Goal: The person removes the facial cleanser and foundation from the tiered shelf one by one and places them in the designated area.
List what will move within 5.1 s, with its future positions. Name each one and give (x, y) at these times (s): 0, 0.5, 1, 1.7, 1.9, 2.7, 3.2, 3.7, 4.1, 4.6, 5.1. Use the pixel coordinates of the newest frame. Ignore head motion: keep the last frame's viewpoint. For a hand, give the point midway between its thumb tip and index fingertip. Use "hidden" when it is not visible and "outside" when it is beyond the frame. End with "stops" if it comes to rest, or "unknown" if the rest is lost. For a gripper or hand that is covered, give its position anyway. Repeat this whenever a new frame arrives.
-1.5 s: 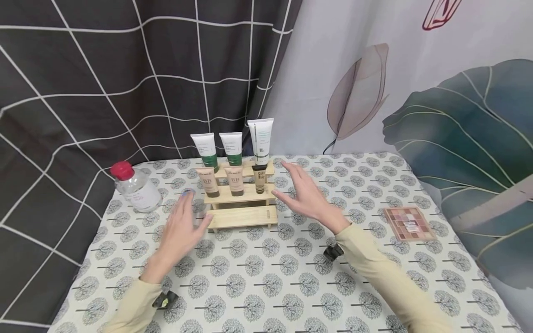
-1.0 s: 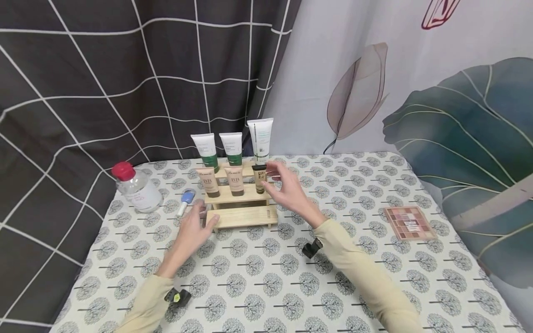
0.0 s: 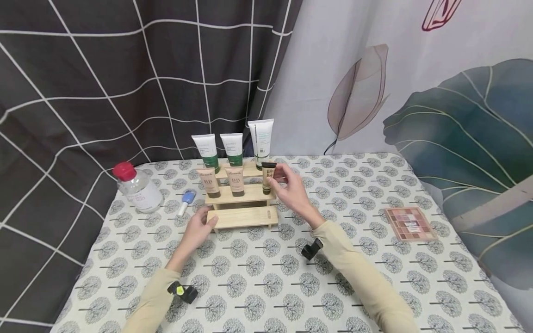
small gold foundation tube with black cap: (268, 178) (283, 179) (287, 190) (286, 206) (286, 208) (289, 213) (290, 214) stops
right hand: (272, 177) (287, 177) (292, 188) (290, 204) (290, 205) (294, 208) (297, 208) (289, 189) (270, 180) (248, 176) (240, 179)

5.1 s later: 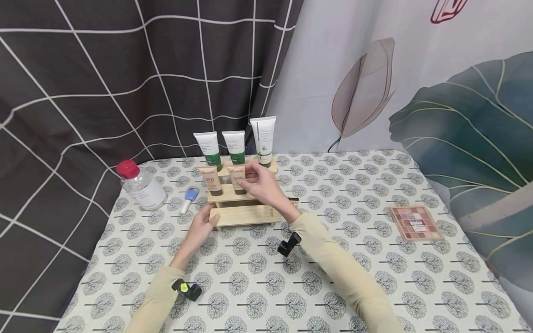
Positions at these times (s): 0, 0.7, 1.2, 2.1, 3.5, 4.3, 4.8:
beige BB cream tube: (238, 179) (246, 180) (262, 178) (291, 180) (316, 208) (316, 215) (318, 213)
right hand: (242, 178) (248, 178) (265, 174) (296, 176) (322, 203) (323, 209) (321, 199)

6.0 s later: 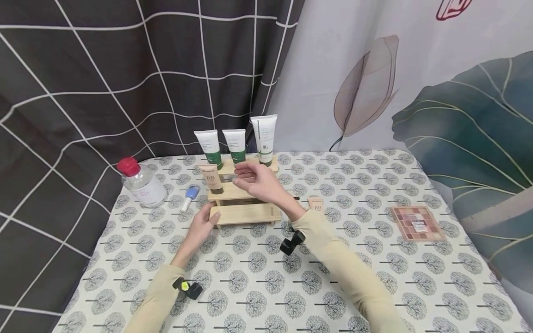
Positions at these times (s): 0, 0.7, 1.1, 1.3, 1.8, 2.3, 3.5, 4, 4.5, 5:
beige BB cream tube: (212, 179) (212, 179) (212, 179) (213, 180) (235, 176) (257, 179) (307, 185) (326, 193) (337, 206) (340, 215)
right hand: (236, 175) (219, 173) (214, 178) (216, 180) (237, 174) (258, 175) (312, 180) (332, 189) (342, 202) (346, 210)

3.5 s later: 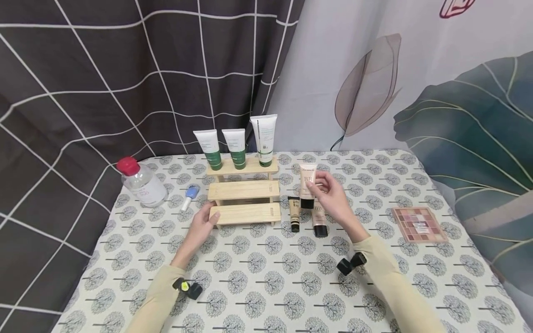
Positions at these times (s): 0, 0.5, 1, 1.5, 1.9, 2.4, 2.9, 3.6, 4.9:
beige BB cream tube: (307, 185) (327, 193) (338, 207) (341, 216) stops
tall white cleanser tube with green cap: (265, 139) (265, 139) (265, 139) (265, 139) (265, 139) (265, 139) (265, 139) (265, 139) (283, 135)
right hand: (312, 181) (333, 189) (342, 202) (346, 211) (350, 211) (342, 182) (308, 158) (275, 143) (284, 142)

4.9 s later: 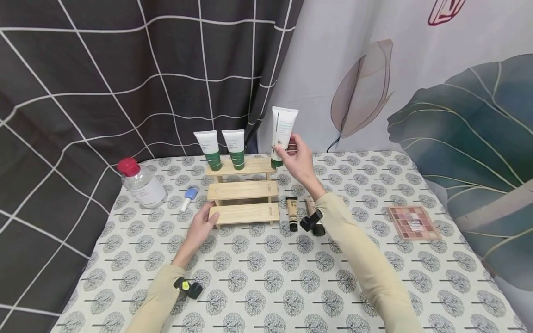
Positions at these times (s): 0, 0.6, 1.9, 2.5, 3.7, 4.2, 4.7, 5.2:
tall white cleanser tube with green cap: (281, 136) (293, 143) (289, 172) stops
right hand: (282, 143) (295, 149) (291, 176) (295, 177) (283, 149) (263, 147) (246, 152) (241, 153)

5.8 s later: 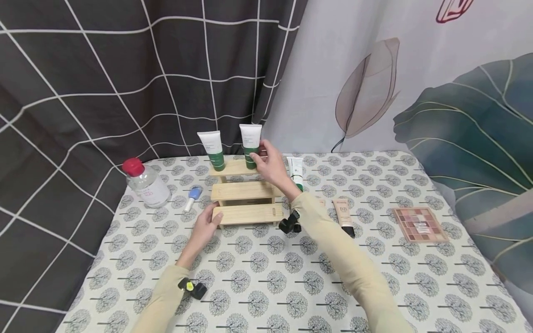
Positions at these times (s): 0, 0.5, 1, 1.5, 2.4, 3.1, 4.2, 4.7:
white and green cleanser tube: (251, 145) (266, 141) (282, 139) (296, 143) (316, 161) (315, 174) (315, 179) (315, 182)
right hand: (255, 150) (269, 147) (285, 146) (300, 149) (321, 164) (320, 177) (323, 174) (310, 165)

